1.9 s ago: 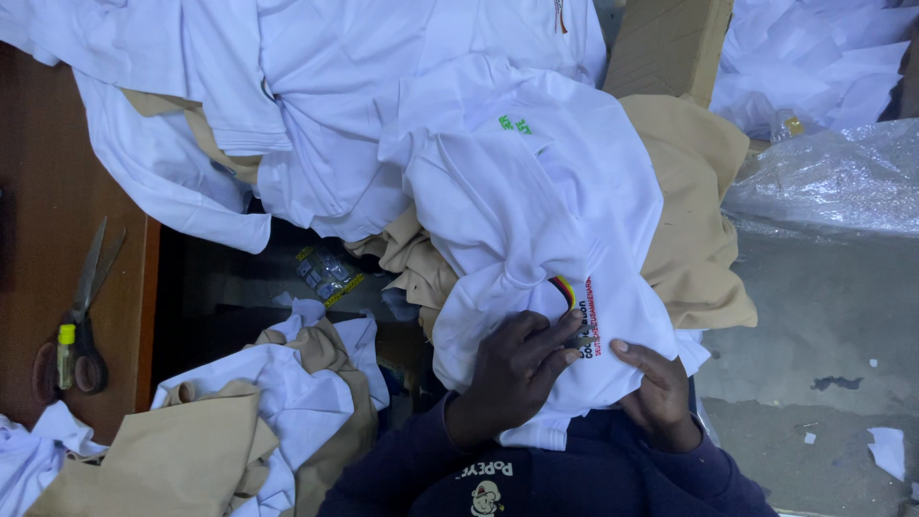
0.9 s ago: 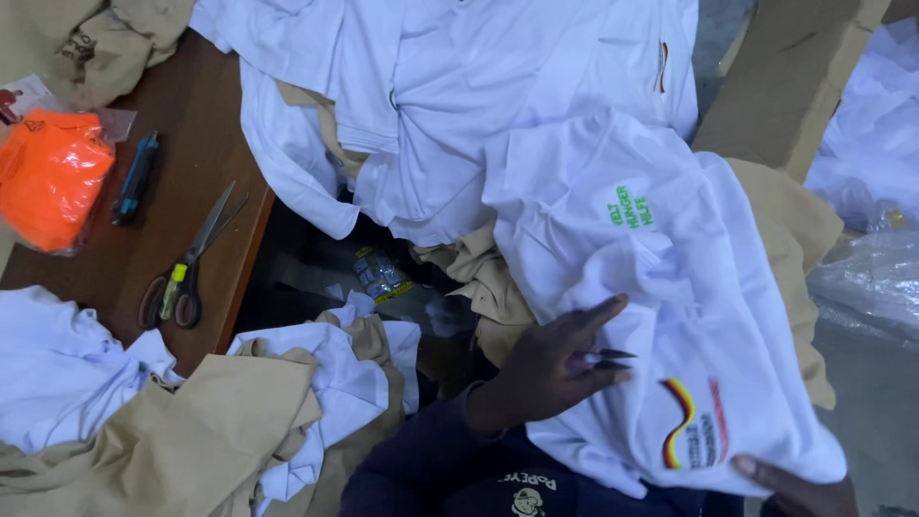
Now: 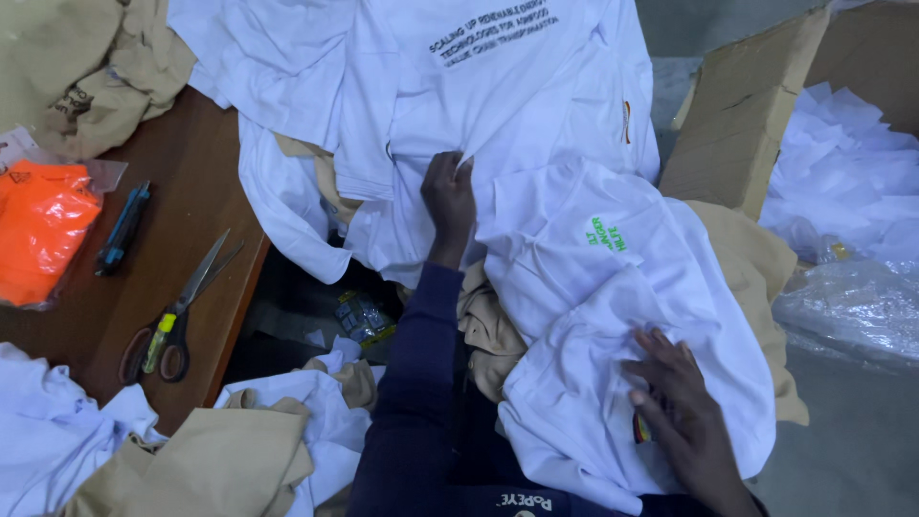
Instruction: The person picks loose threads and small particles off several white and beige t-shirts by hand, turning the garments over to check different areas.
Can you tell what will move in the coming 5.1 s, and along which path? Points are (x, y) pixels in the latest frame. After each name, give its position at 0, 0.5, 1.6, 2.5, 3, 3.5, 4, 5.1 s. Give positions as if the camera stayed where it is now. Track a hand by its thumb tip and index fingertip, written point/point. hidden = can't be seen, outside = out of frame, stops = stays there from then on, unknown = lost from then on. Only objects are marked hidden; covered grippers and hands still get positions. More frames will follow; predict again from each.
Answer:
white t-shirt with embroidered logos: (625, 323) (727, 376) (727, 376) hidden hidden hidden hidden hidden
white t-shirt with logos and black back text: (481, 93) (562, 306) (675, 333) (677, 358) (649, 345) (632, 351) (665, 361) (657, 349)
small thread snips: (462, 164) hidden (619, 407) (549, 394) (466, 376) (625, 395) (626, 479) (608, 403)
left hand: (468, 163)/(466, 166) (515, 401)/(512, 407) (623, 418)/(635, 378) (567, 398)/(553, 368) (486, 381)/(491, 370) (624, 400)/(636, 372) (630, 484)/(642, 480) (597, 410)/(622, 384)
right hand: (634, 398)/(623, 367) (620, 370)/(628, 365) (802, 452)/(725, 370) (780, 412)/(772, 366) (646, 467)/(647, 427) outside/(627, 503) (687, 377)/(682, 343) (660, 392)/(655, 352)

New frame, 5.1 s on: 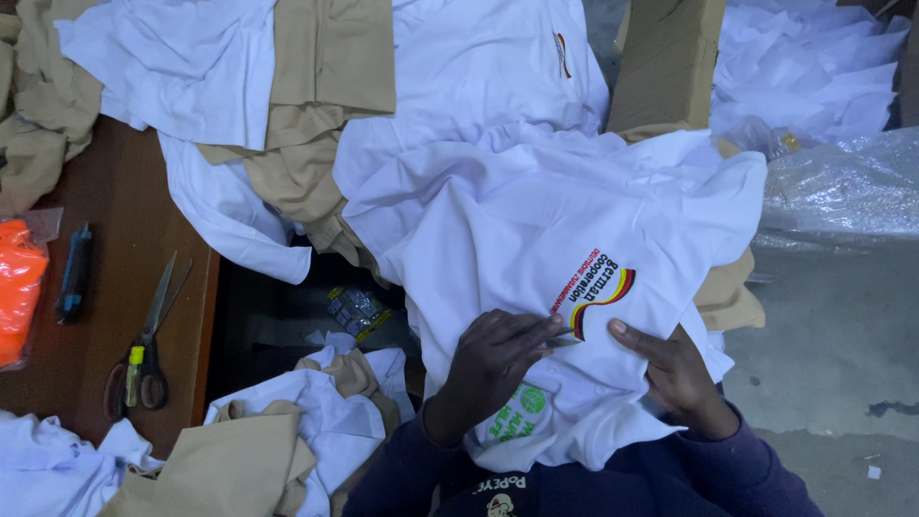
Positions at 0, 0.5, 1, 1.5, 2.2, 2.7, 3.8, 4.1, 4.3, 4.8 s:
small thread snips: (557, 339) (564, 339) (574, 339) (580, 325) (572, 326) hidden (595, 357) (583, 343) (580, 341) (575, 336)
left hand: (549, 348)/(565, 317) (549, 345)/(572, 319) (571, 356)/(577, 315) (573, 326)/(592, 299) (593, 325)/(600, 338) (437, 280)/(452, 267) (578, 345)/(588, 326) (599, 339)/(600, 349) (607, 369)/(608, 369) (572, 349)/(574, 315)
right hand: (607, 318)/(603, 281) (605, 317)/(604, 284) (609, 347)/(604, 302) (600, 357)/(603, 313) (599, 359)/(601, 316) (618, 353)/(621, 307) (612, 355)/(610, 316) (614, 355)/(620, 308) (622, 366)/(621, 332) (646, 376)/(640, 368)

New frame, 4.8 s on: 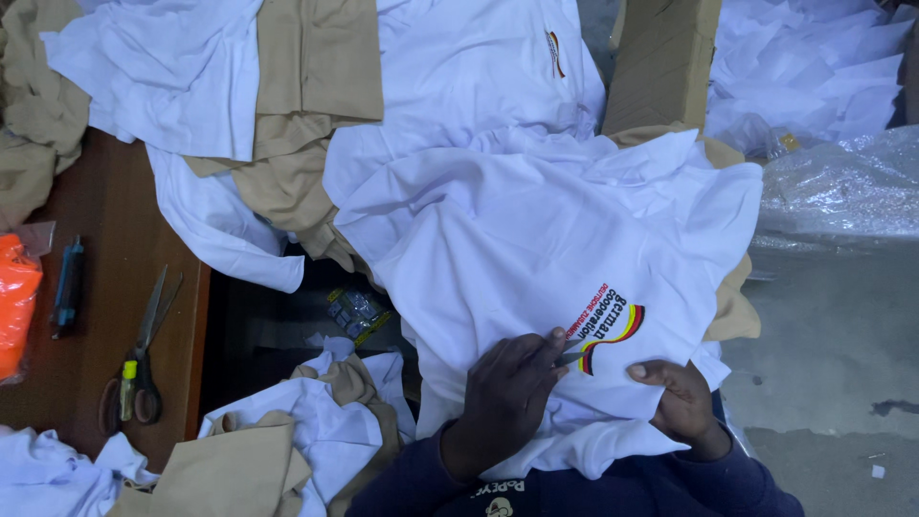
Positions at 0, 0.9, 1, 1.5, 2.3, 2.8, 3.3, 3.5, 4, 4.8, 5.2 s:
right hand: (643, 386)/(637, 378) (631, 378)/(610, 344) (631, 379)/(614, 352) (649, 390)/(632, 382) (640, 395)/(635, 381) (639, 400)/(631, 382) (645, 399)/(631, 386) (639, 399)/(630, 386) (635, 395)/(627, 384) (632, 405)/(623, 384) (638, 393)/(631, 385)

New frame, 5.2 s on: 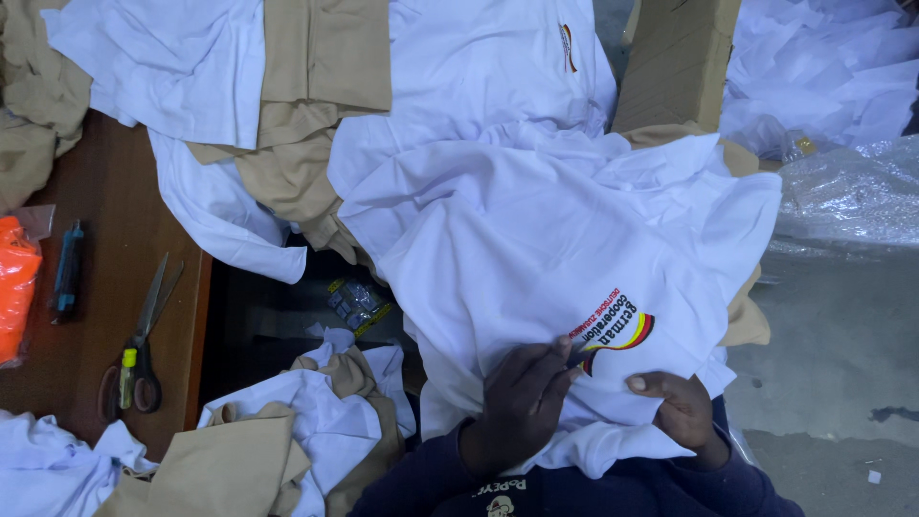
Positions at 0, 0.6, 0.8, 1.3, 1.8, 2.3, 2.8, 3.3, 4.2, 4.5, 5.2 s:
small thread snips: (573, 356) (566, 356) (554, 341) (558, 338) (565, 349) (587, 379) (561, 370) (577, 371) (532, 355) (512, 281) (572, 327)
left hand: (574, 368)/(569, 340) (573, 366)/(569, 336) (559, 353)/(568, 332) (555, 348)/(576, 328) (555, 356)/(577, 330) (571, 358)/(592, 346) (557, 350)/(574, 340) (561, 351)/(578, 356) (534, 358)/(573, 331) (533, 281)/(541, 244) (562, 332)/(585, 304)
right hand: (641, 394)/(634, 386) (636, 384)/(620, 355) (636, 383)/(623, 368) (636, 389)/(626, 368) (637, 382)/(621, 343) (641, 392)/(630, 379) (644, 389)/(628, 381) (640, 389)/(628, 380) (618, 379)/(621, 344) (615, 357)/(624, 322) (616, 344)/(625, 301)

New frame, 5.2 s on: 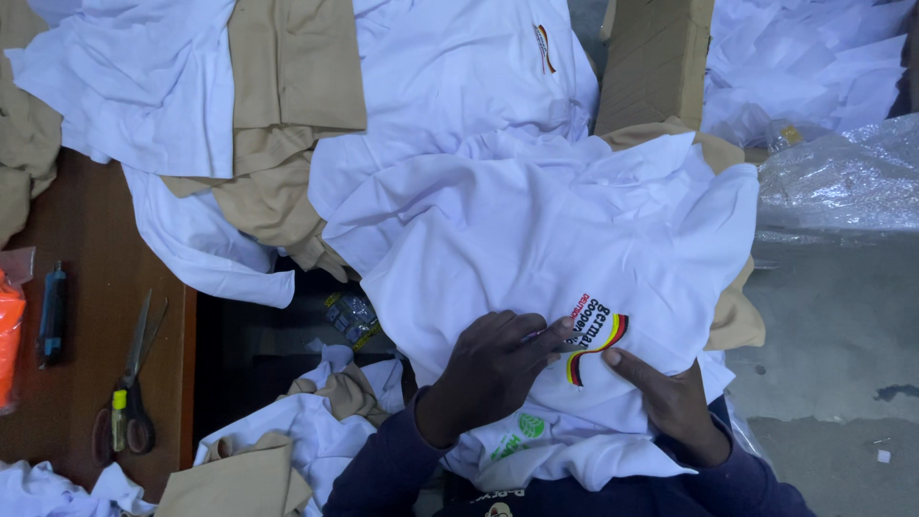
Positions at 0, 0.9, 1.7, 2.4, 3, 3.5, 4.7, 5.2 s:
small thread snips: (560, 346) (560, 346) (560, 344) (551, 342) (552, 342) (556, 337) (589, 330) (567, 316)
left hand: (550, 351)/(571, 322) (553, 355)/(576, 324) (553, 345)/(573, 328) (541, 348)/(557, 318) (538, 346)/(558, 322) (548, 338)/(560, 325) (568, 334)/(600, 315) (569, 330)/(596, 310)
right hand: (607, 357)/(615, 312) (613, 360)/(612, 321) (618, 374)/(612, 353) (630, 377)/(605, 297) (630, 379)/(604, 305) (624, 379)/(602, 302) (629, 351)/(621, 331) (631, 353)/(628, 329)

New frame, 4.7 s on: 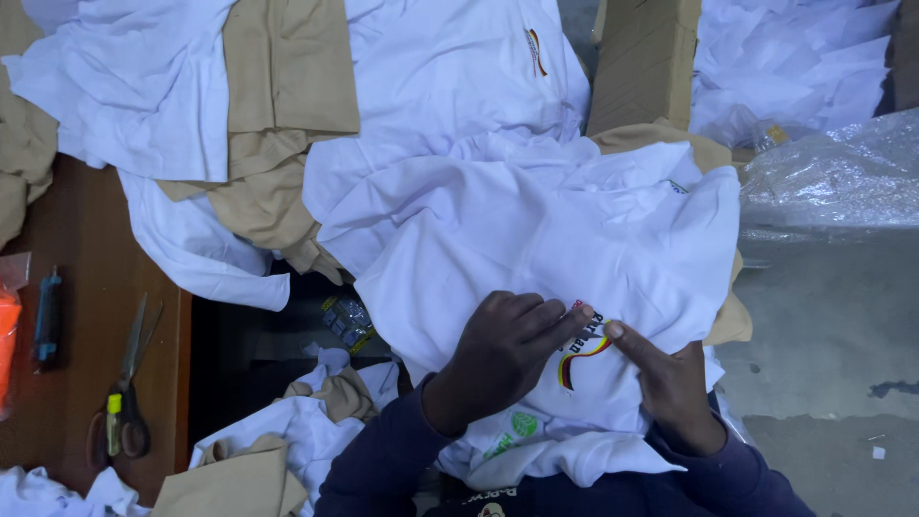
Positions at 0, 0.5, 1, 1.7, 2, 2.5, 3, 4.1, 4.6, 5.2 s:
small thread snips: (577, 325) (556, 311) (554, 314) (558, 313) (563, 313) (560, 314) stops

